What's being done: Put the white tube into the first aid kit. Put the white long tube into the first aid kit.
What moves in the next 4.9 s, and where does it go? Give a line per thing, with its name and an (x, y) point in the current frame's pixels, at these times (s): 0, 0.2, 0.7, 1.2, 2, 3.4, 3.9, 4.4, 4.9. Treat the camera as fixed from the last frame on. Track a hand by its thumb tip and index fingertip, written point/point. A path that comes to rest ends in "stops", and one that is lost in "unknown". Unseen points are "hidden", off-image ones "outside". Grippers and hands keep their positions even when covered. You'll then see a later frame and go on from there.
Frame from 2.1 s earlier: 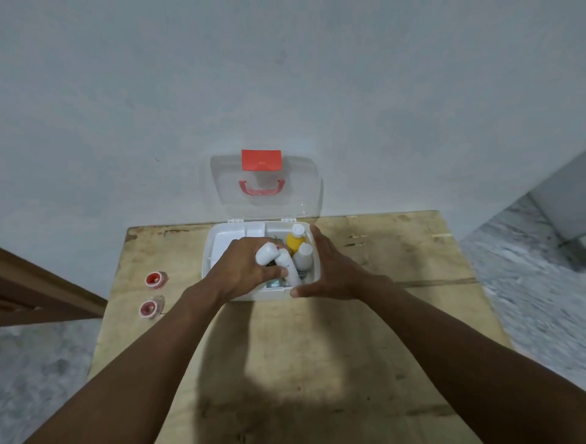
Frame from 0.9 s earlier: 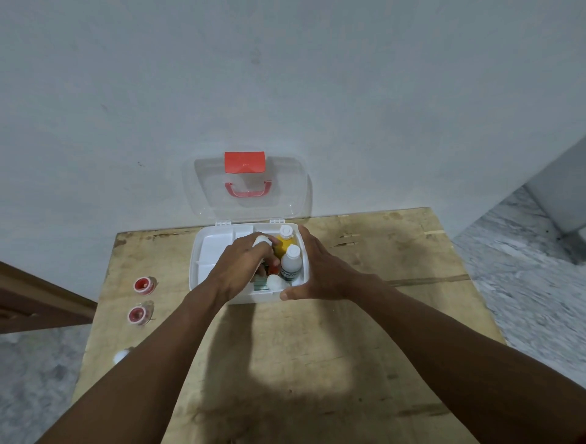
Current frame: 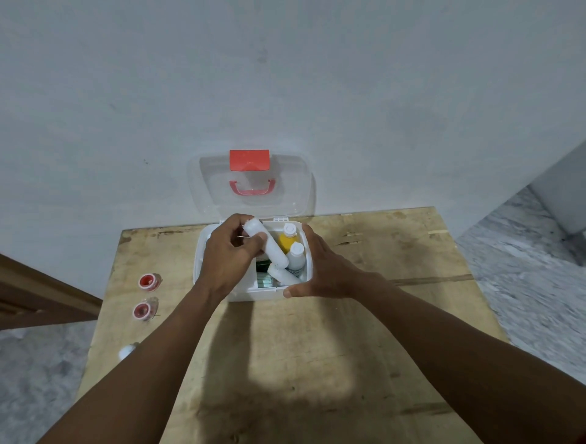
white tube: (266, 243) (254, 241) (266, 252) (280, 276) (287, 280) stops
long white tube: (127, 352) (127, 352) (127, 352) (127, 352) (127, 352) (135, 378) (142, 374) (173, 298) (237, 257)
left hand: (261, 236)/(259, 227) (252, 237)/(250, 228) (270, 255)/(271, 246) (281, 276)/(288, 267) (277, 274)/(285, 273) (157, 361)/(120, 339) (162, 377)/(121, 349) (188, 308)/(165, 264) (248, 272)/(234, 231)
right hand: (281, 293)/(290, 224) (282, 294)/(291, 224) (283, 293)/(290, 224) (282, 292)/(290, 224) (282, 295)/(291, 223) (286, 295)/(284, 237) (291, 291)/(286, 240) (287, 302)/(288, 234) (287, 299)/(285, 230)

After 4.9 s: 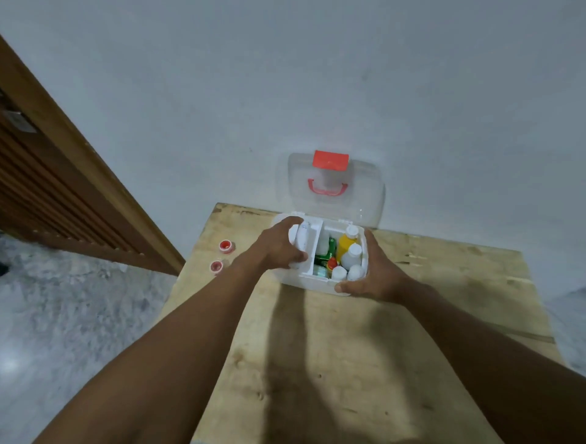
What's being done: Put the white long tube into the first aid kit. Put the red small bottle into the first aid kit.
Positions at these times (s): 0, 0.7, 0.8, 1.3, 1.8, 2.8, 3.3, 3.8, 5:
small red bottle: (226, 245) (226, 245) (226, 245) (226, 245) (226, 245) (245, 221) (290, 226) stops
small red bottle: (217, 266) (217, 266) (217, 266) (217, 266) (217, 266) (235, 235) hidden hidden (278, 257)
left hand: (306, 256)/(303, 220) (315, 262)/(310, 229) (315, 264)/(309, 231) (258, 253)/(252, 237) (234, 261)/(211, 241) (257, 225)/(243, 215) (293, 233)/(292, 228) (301, 236)/(289, 214) (304, 277)/(291, 231)
right hand: (335, 291)/(348, 230) (332, 289)/(347, 231) (333, 288)/(348, 231) (335, 290)/(347, 234) (333, 286)/(349, 224) (325, 284)/(344, 225) (333, 288)/(349, 226) stops

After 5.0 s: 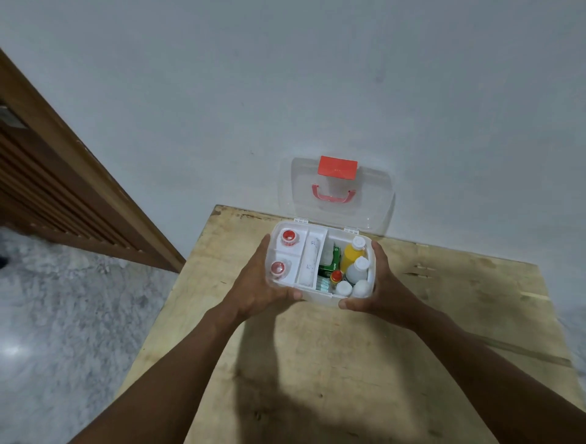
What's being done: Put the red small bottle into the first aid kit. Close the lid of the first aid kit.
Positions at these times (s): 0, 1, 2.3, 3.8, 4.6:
left hand: (306, 294)/(292, 243) (302, 286)/(284, 241) (292, 297)/(260, 233) (304, 294)/(275, 243) (305, 292)/(277, 245)
right hand: (337, 305)/(351, 243) (345, 184)/(350, 161) (324, 307)/(332, 287) (323, 296)/(357, 273) (320, 293)/(369, 266)

